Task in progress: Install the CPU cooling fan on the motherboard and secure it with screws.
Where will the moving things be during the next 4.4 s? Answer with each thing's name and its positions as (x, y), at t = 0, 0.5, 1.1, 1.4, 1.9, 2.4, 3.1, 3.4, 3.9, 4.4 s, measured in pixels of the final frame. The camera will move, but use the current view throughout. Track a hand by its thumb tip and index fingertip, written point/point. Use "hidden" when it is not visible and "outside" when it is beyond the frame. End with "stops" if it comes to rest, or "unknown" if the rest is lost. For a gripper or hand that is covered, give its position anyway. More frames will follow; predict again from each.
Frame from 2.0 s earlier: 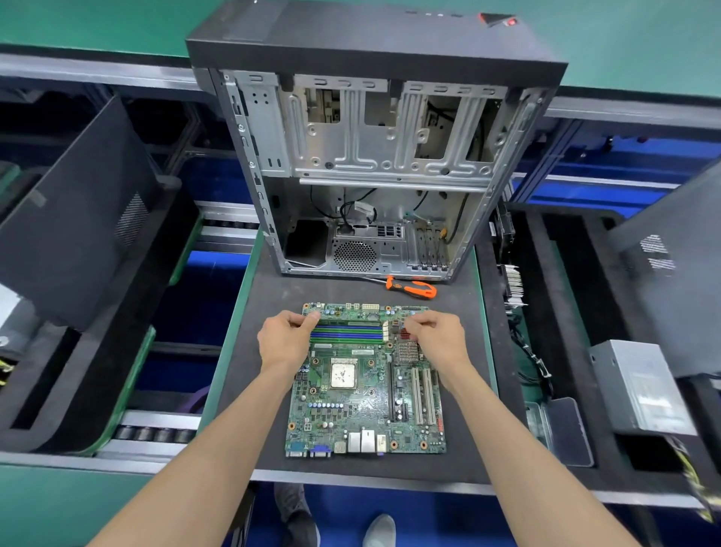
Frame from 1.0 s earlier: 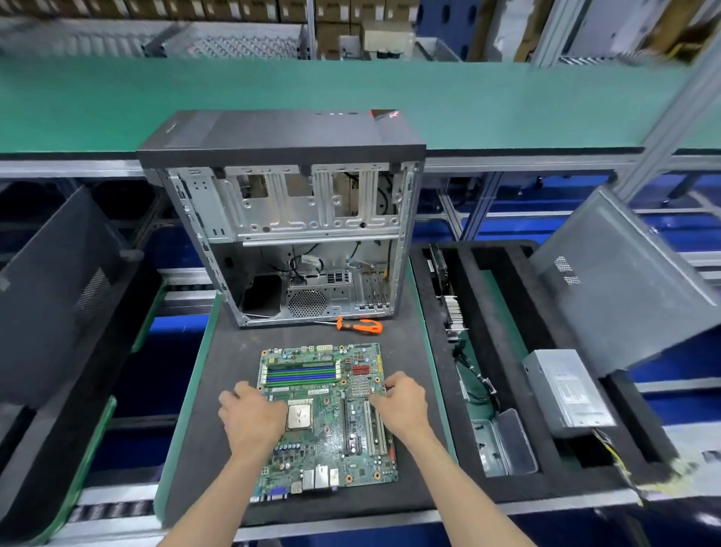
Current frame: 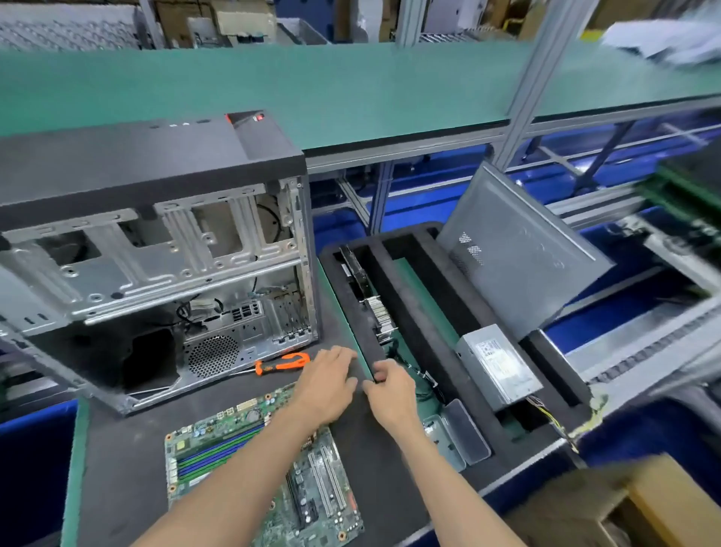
black CPU cooling fan with heatsink: (377, 317) (378, 314) (374, 309) (392, 303) (351, 327) (241, 427) (242, 466) (236, 469) (233, 472) (239, 468)
left hand: (352, 375)/(356, 353) (370, 356)/(366, 326) (369, 358)/(364, 326) (364, 351)/(362, 324) (336, 339)/(343, 342) (207, 429)/(220, 436) (122, 546)/(152, 498) (166, 505)/(167, 490) (155, 507)/(155, 499) (159, 516)/(154, 500)
right hand: (366, 383)/(373, 367) (381, 329)/(393, 314) (377, 315)/(386, 316) (400, 304)/(405, 301) (373, 345)/(361, 347) (271, 468)/(301, 379) (234, 530)/(219, 445) (222, 542)/(217, 446) (231, 530)/(217, 445) (235, 529)/(223, 437)

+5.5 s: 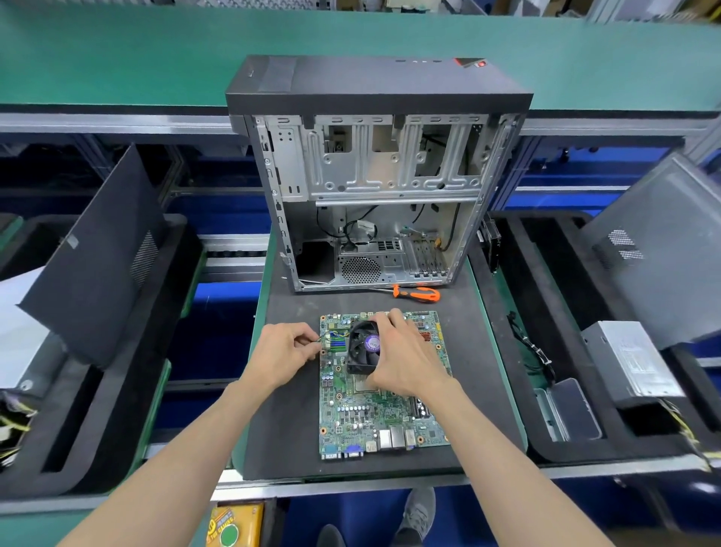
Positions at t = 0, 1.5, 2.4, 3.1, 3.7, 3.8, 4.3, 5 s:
black CPU cooling fan with heatsink: (366, 347) (364, 354) (363, 352) (364, 353) (364, 354) (364, 355) (362, 371) (363, 371)
left hand: (316, 347)/(317, 347) (323, 364)/(321, 361) (321, 366)/(321, 361) (321, 366)/(320, 363) (321, 364)/(318, 364) (322, 367)/(320, 366) (317, 366)/(320, 358) (318, 364)/(334, 356)
right hand: (366, 378)/(373, 320) (369, 380)/(367, 325) (364, 380)/(368, 325) (367, 382)/(368, 327) (366, 382)/(366, 327) (367, 383)/(366, 326) (358, 408)/(363, 340) (360, 406)/(361, 343)

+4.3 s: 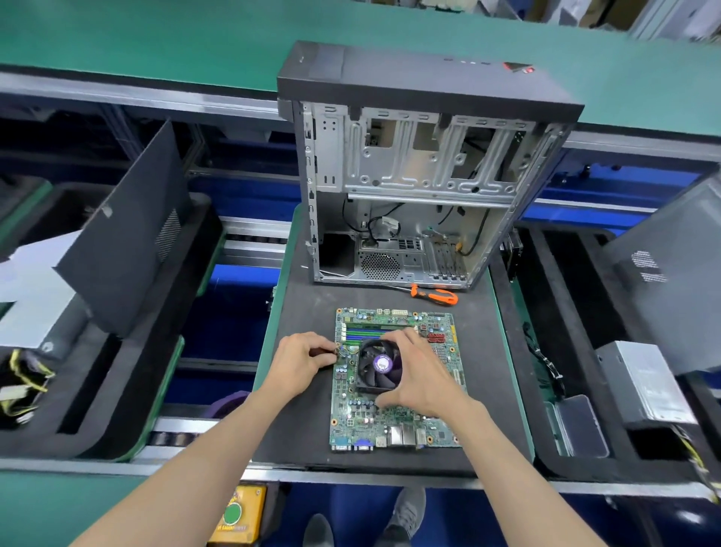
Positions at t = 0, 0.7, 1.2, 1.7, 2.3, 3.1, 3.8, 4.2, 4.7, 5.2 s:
orange-handled screwdriver: (424, 293) (424, 293) (424, 293) (424, 293) (424, 293) (424, 293) (422, 298) (440, 303) (449, 289) (446, 237)
left hand: (332, 358)/(336, 350) (334, 355)/(350, 349) (397, 352)/(399, 324) (415, 394)/(415, 331) (415, 391)/(415, 330) (412, 339)/(394, 345) (412, 338)/(394, 340) (390, 309)/(385, 293) (385, 295)/(391, 309) (419, 286)/(433, 300)
right hand: (372, 402)/(381, 336) (374, 401)/(379, 339) (394, 404)/(395, 329) (432, 377)/(459, 343) (435, 365)/(460, 341) (440, 318)/(443, 298) (436, 309)/(431, 288) (460, 314)/(447, 295) (444, 295)/(442, 283) (435, 211)/(463, 198)

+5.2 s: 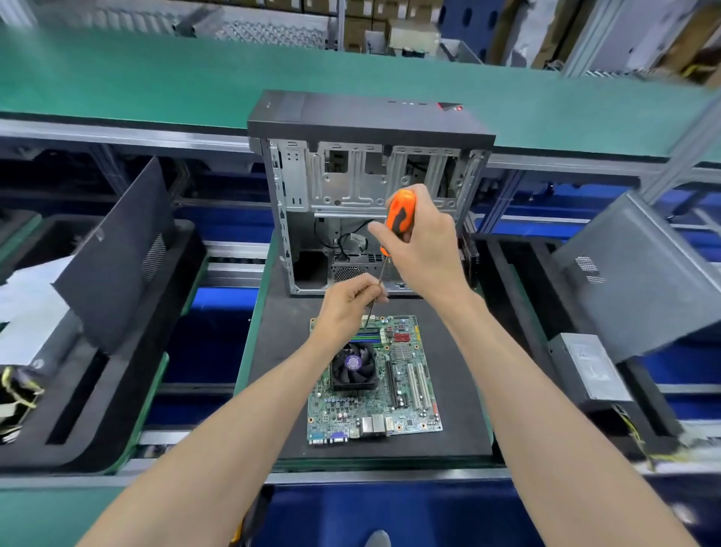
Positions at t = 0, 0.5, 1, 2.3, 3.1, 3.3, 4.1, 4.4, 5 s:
orange-handled screwdriver: (389, 242) (396, 245) (400, 247) (402, 257) (409, 257) (414, 259) (380, 249) (337, 271) (337, 286)
left hand: (374, 287)/(385, 297) (378, 332)/(382, 343) (375, 334)/(381, 345) (379, 341)/(380, 348) (381, 342)/(377, 357) (380, 344)/(374, 361) (348, 334)/(356, 330) (324, 359)/(327, 363) (325, 371)/(327, 377)
right hand: (372, 220)/(394, 209) (379, 212)/(404, 200) (385, 209)/(409, 198) (405, 231)/(400, 223) (411, 213)/(422, 207) (424, 236)/(414, 221) (377, 208)/(381, 193) (323, 233)/(325, 220) (321, 254)/(326, 241)

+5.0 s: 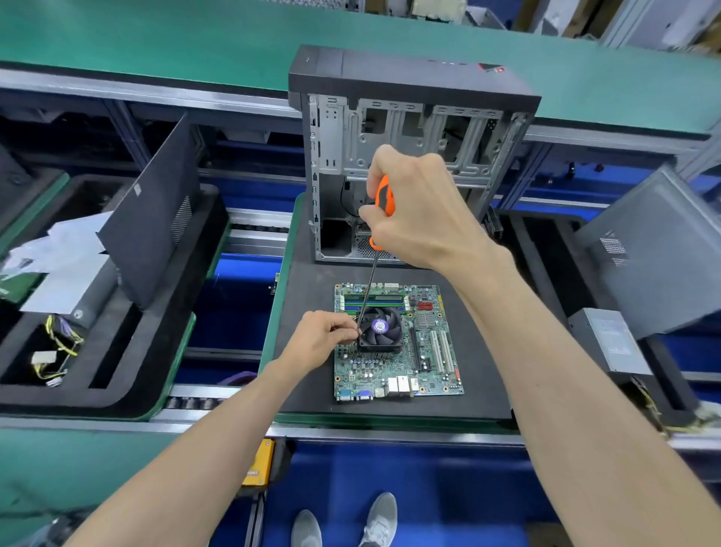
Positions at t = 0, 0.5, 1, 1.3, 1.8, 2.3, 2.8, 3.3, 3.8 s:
left hand: (354, 332)/(357, 337) (352, 332)/(355, 337) (374, 358)/(371, 306) (378, 354)/(377, 306) (376, 351)/(373, 306) (378, 350)/(372, 299) (345, 355)/(352, 345) stops
right hand: (371, 206)/(377, 192) (379, 224)/(364, 207) (385, 223)/(369, 209) (389, 221)/(374, 207) (378, 221)/(368, 204) (386, 220)/(371, 205) (381, 226)/(375, 211) (361, 222)/(359, 209) (373, 224)/(361, 212)

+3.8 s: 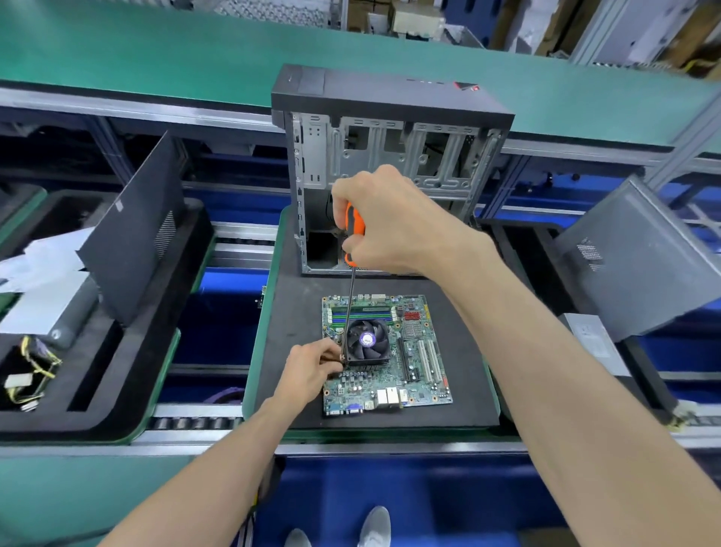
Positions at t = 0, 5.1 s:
orange-handled screwdriver: (353, 262) (346, 242)
left hand: (339, 367)/(340, 361) (378, 268)/(370, 260)

